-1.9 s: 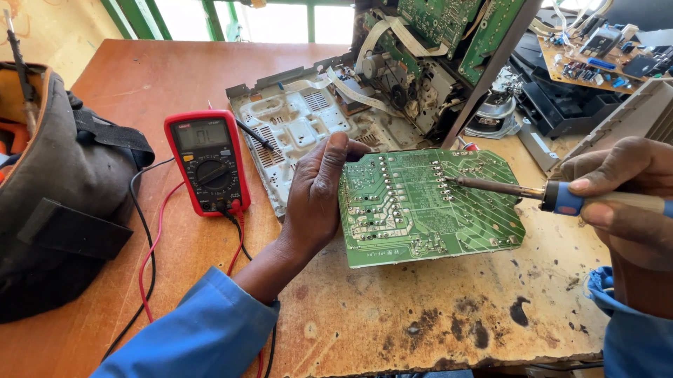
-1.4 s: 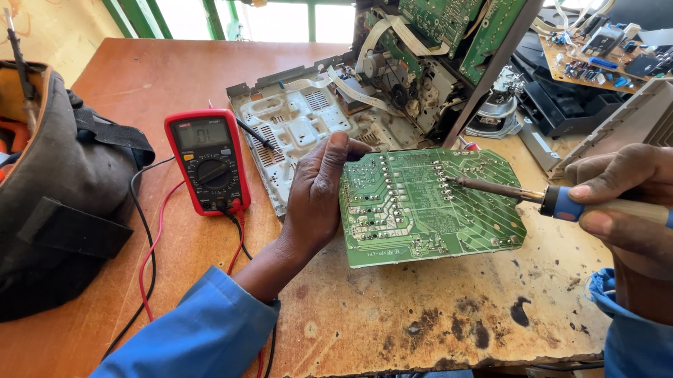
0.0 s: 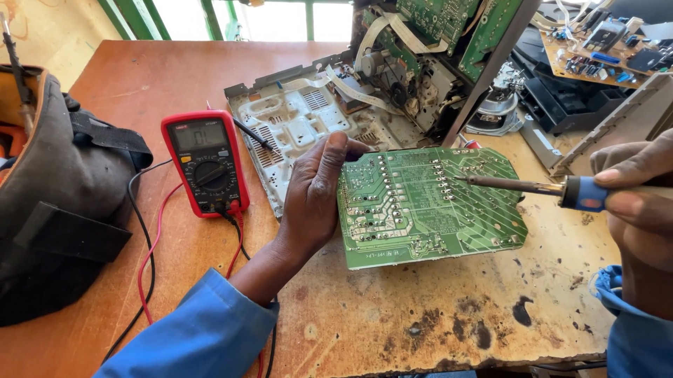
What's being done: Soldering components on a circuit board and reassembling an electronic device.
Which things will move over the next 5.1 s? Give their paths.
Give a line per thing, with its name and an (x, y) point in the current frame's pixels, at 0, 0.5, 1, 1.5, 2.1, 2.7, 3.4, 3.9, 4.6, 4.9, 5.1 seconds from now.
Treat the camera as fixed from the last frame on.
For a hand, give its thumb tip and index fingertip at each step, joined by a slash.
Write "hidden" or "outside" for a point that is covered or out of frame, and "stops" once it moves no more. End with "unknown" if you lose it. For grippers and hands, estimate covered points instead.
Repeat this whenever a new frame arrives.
soldering iron with blue handle: (582, 193) (569, 198) (568, 198) (569, 199) (569, 202) (576, 196) (575, 205) (570, 217) (570, 218) (572, 217) (573, 213)
right hand: (615, 192)/(610, 198) (594, 198)/(584, 193) (596, 212)/(586, 195) (597, 209)/(589, 197) (600, 213)/(579, 198) (606, 196)/(601, 184) (602, 213)/(593, 205) (592, 237)/(591, 220) (590, 235)/(590, 220) (590, 234)/(596, 221) (597, 229)/(594, 216)

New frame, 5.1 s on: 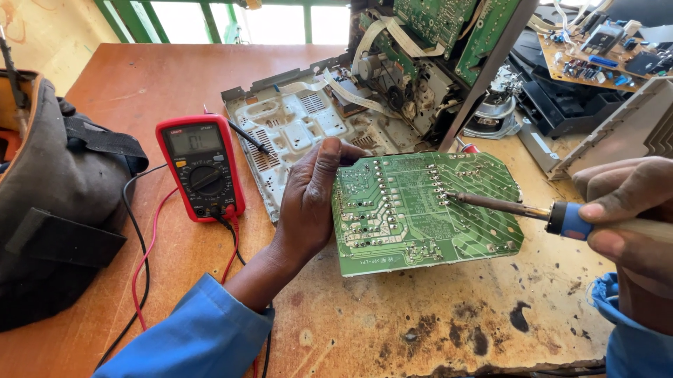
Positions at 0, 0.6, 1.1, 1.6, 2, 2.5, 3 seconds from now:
soldering iron with blue handle: (570, 219) (584, 217) (575, 243) (579, 201) (569, 191) (573, 196) (574, 200)
right hand: (594, 237)/(591, 223) (611, 218)/(607, 214) (604, 285)/(590, 244) (614, 199)/(596, 201) (600, 191)/(588, 182) (601, 204)/(596, 195) (602, 205)/(595, 197)

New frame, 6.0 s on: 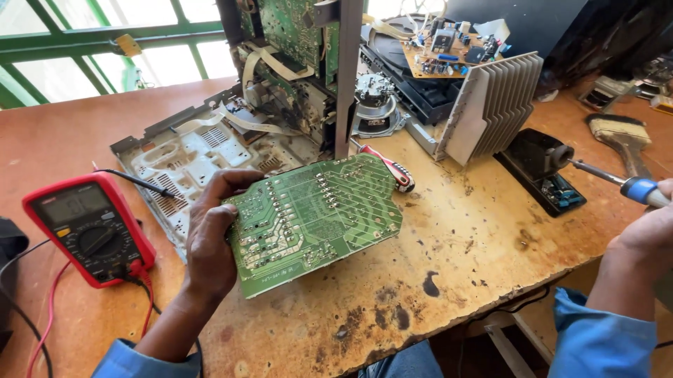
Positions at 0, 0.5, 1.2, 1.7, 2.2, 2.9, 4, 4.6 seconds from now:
soldering iron with blue handle: hidden (572, 158) (573, 175) stops
red and white screwdriver: (393, 169) (393, 169) (393, 169) (390, 158) (380, 153) outside outside outside
red multimeter: (90, 231) (90, 231) (90, 231) (90, 231) (90, 231) (90, 231) (85, 269) (54, 276)
open electronic device chassis: (258, 121) (258, 121) (258, 121) (258, 121) (258, 121) (258, 121) (206, 126) (165, 131)
left hand: (237, 213)/(265, 173) (238, 209)/(265, 182) (236, 209)/(265, 181) (241, 207)/(264, 181) (215, 203)/(240, 143) outside (104, 227)/(81, 184) (82, 209)/(20, 177)

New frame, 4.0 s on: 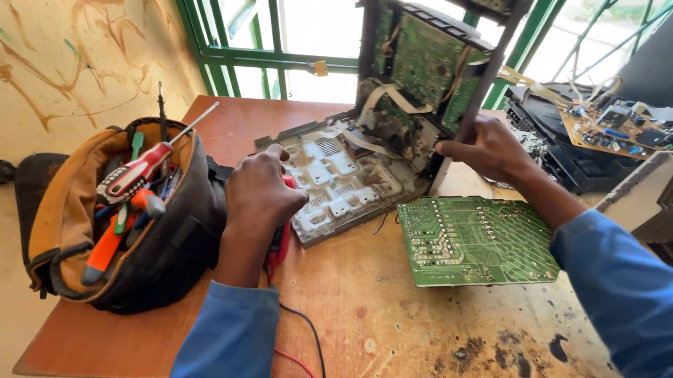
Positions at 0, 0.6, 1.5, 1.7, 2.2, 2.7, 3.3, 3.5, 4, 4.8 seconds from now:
green circuit board with transformer: (478, 242) (478, 242) (481, 248) (487, 249) (512, 234) (514, 208) (504, 189) (516, 184) (507, 157) (475, 132)
red multimeter: (280, 220) (267, 218) (250, 224) stops
open electronic device chassis: (384, 142) (350, 138) stops
left hand: (295, 195)/(287, 161) (289, 178)/(262, 146) (419, 265)/(413, 229) (423, 259)/(416, 219) (440, 259)/(414, 215) (463, 284)/(444, 223) (483, 273)/(459, 205) (487, 272)/(461, 203) (478, 242)/(455, 172) (440, 205)/(434, 159)
right hand: (440, 150)/(449, 152) (466, 111)/(453, 106) (449, 269)/(451, 233) (454, 263)/(460, 230) (486, 286)/(501, 263) (473, 234)/(491, 218) (460, 204)/(489, 210) (459, 196)/(501, 202) (454, 159)/(486, 173) (429, 136)/(447, 150)

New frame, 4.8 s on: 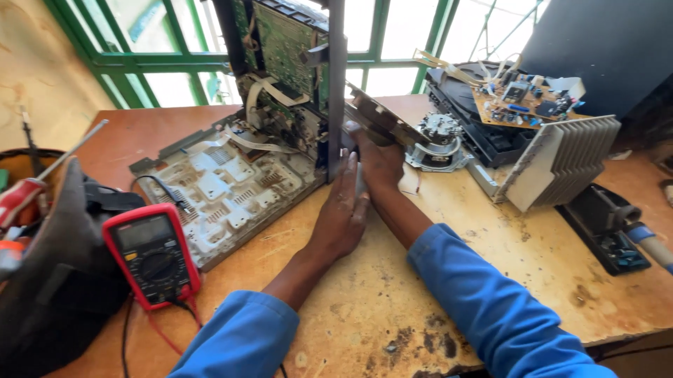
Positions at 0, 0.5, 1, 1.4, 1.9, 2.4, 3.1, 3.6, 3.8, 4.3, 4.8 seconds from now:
green circuit board with transformer: (385, 121) (377, 90) (372, 93) (369, 90) (368, 85) (374, 86) (389, 125) stops
red multimeter: (151, 257) (151, 257) (151, 257) (151, 257) (151, 257) (151, 257) (162, 239) (151, 262) (128, 302) stops
open electronic device chassis: (258, 143) (258, 143) (258, 143) (258, 143) (258, 143) (258, 143) (269, 147) (302, 146) (309, 151) (324, 161) (332, 164)
black multimeter probe: (171, 196) (171, 196) (171, 196) (171, 196) (171, 196) (171, 196) (171, 196) (171, 196) (171, 196) (286, 220) hidden
left hand: (365, 197)/(354, 151) (384, 205)/(365, 158) (385, 209)/(368, 167) (387, 210)/(371, 169) (383, 213)/(367, 172) (385, 218)/(370, 175) (207, 234)/(149, 191) (191, 248)/(167, 207) (234, 249)/(243, 202) (267, 244)/(272, 232) (233, 246)/(236, 211)
right hand: (347, 129)/(372, 139) (355, 85)/(363, 117) (356, 76)/(369, 100) (358, 87)/(384, 103) (353, 112)/(380, 87) (371, 105)/(391, 77) (235, 253)/(241, 240) (341, 232)/(356, 223) (369, 236)/(374, 227) (410, 223)/(398, 215) (428, 207)/(419, 201)

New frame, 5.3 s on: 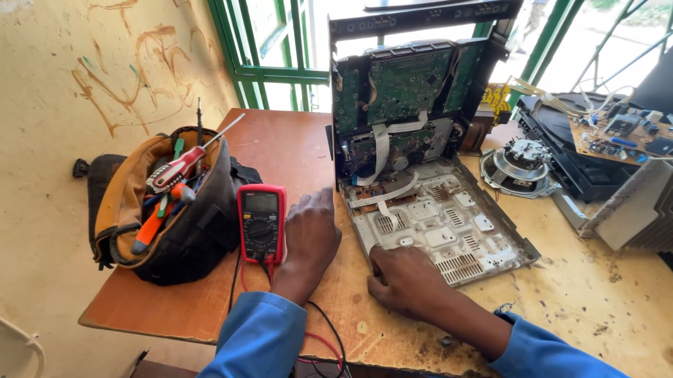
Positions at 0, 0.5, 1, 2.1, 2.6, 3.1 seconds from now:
red and white screwdriver: (180, 166) (180, 166) (180, 166) (180, 166) (199, 148) (150, 123)
open electronic device chassis: (408, 170) (400, 197) (414, 206) (391, 200) stops
left hand: (319, 221)/(329, 196) (342, 194)/(301, 157) (377, 215)/(333, 177) (335, 238)/(321, 171) (210, 146)/(199, 139) (166, 118)/(153, 113)
right hand: (371, 279)/(381, 275) (437, 345)/(456, 346) (492, 345)/(510, 355) (473, 314)/(477, 312) (453, 284)/(451, 266) (464, 258)/(458, 237)

